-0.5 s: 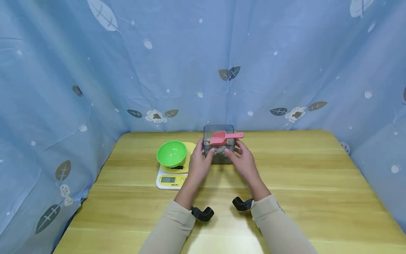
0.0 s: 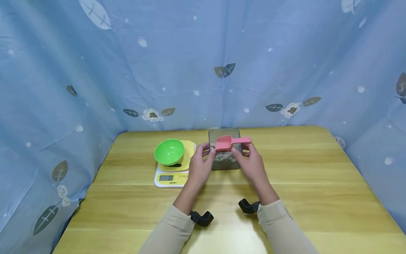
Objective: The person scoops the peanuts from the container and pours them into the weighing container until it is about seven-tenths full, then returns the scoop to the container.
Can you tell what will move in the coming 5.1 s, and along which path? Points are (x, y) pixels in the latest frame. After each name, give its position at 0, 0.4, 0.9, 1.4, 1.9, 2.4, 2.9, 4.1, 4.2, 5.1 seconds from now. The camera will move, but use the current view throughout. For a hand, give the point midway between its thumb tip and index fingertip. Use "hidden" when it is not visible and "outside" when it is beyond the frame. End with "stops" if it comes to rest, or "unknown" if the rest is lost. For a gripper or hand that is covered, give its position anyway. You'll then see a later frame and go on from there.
pink plastic scoop: (230, 143) (235, 147) (234, 147) (232, 148) (234, 141) (234, 142) (236, 145) (234, 143) (235, 144) (238, 136)
scoopful of peanuts: hidden hidden hidden hidden hidden hidden hidden (228, 146) (228, 145) (230, 137)
right hand: (234, 146) (242, 149) (240, 144) (236, 152) (243, 143) (240, 144) (241, 144) (237, 143) (238, 143) (243, 136)

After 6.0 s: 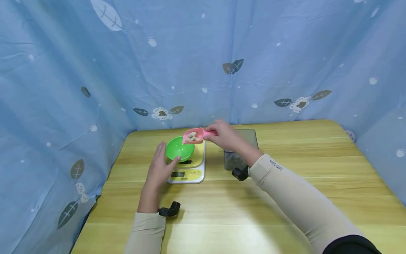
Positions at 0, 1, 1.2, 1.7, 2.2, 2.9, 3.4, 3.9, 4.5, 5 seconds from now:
pink plastic scoop: (198, 135) (193, 143) (194, 142) (202, 137) (230, 126) (246, 137) (245, 141) (244, 143) (241, 144) (243, 141)
scoopful of peanuts: (192, 136) (185, 150) stops
right hand: (202, 135) (196, 142) (197, 141) (205, 138) (233, 127) (252, 134) (249, 140) (247, 141) (245, 146) (244, 144)

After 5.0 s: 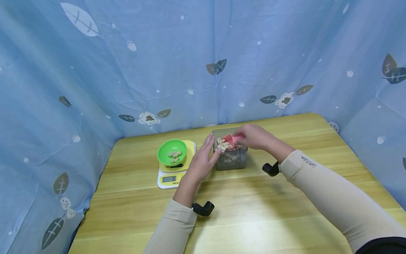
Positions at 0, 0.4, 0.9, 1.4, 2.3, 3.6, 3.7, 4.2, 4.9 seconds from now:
pink plastic scoop: (232, 140) (236, 138) (238, 139) (237, 135) (207, 131) (179, 148) (179, 148) (185, 145) (212, 130)
scoopful of peanuts: (224, 145) (226, 143) (230, 142) (227, 138) (198, 134) (176, 153) (176, 153) (173, 155) hidden
right hand: (232, 143) (238, 139) (243, 138) (242, 134) (211, 131) (182, 148) (182, 148) (186, 145) (215, 131)

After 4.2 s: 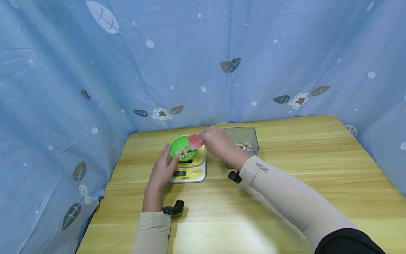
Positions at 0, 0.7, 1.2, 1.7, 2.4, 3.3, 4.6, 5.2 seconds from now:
pink plastic scoop: (196, 141) (224, 128) (245, 127) (249, 134) (244, 137) (238, 141) stops
right hand: (198, 141) (227, 129) (250, 129) (253, 134) (247, 137) (243, 141) stops

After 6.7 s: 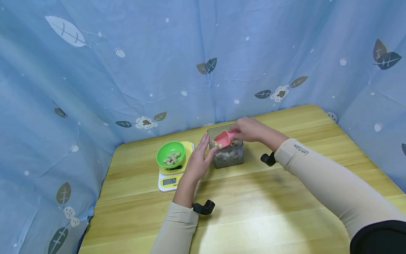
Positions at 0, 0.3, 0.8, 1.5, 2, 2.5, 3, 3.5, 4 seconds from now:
pink plastic scoop: (225, 138) (227, 138) (226, 139) (227, 140) (227, 138) (229, 136) (231, 135) (233, 132) (222, 127)
scoopful of peanuts: hidden hidden hidden hidden (220, 143) (221, 139) (222, 138) (225, 133) (214, 129)
right hand: (228, 139) (232, 137) (233, 135) (232, 140) (229, 141) (233, 137) (235, 135) (238, 131) (227, 127)

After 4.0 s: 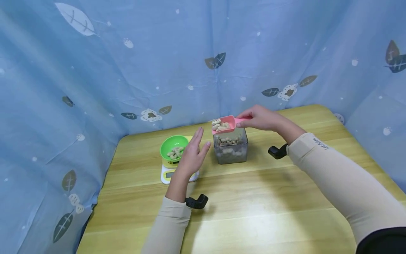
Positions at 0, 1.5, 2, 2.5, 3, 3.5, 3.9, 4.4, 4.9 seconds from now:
pink plastic scoop: (228, 124) (183, 144) (185, 139) (190, 135) (212, 126) (230, 130) (234, 134) (229, 138) (229, 138)
scoopful of peanuts: (220, 126) (178, 148) (177, 150) (177, 150) hidden hidden hidden hidden hidden
right hand: (233, 124) (185, 145) (190, 137) (195, 133) (217, 126) (238, 129) (241, 132) (236, 136) (236, 138)

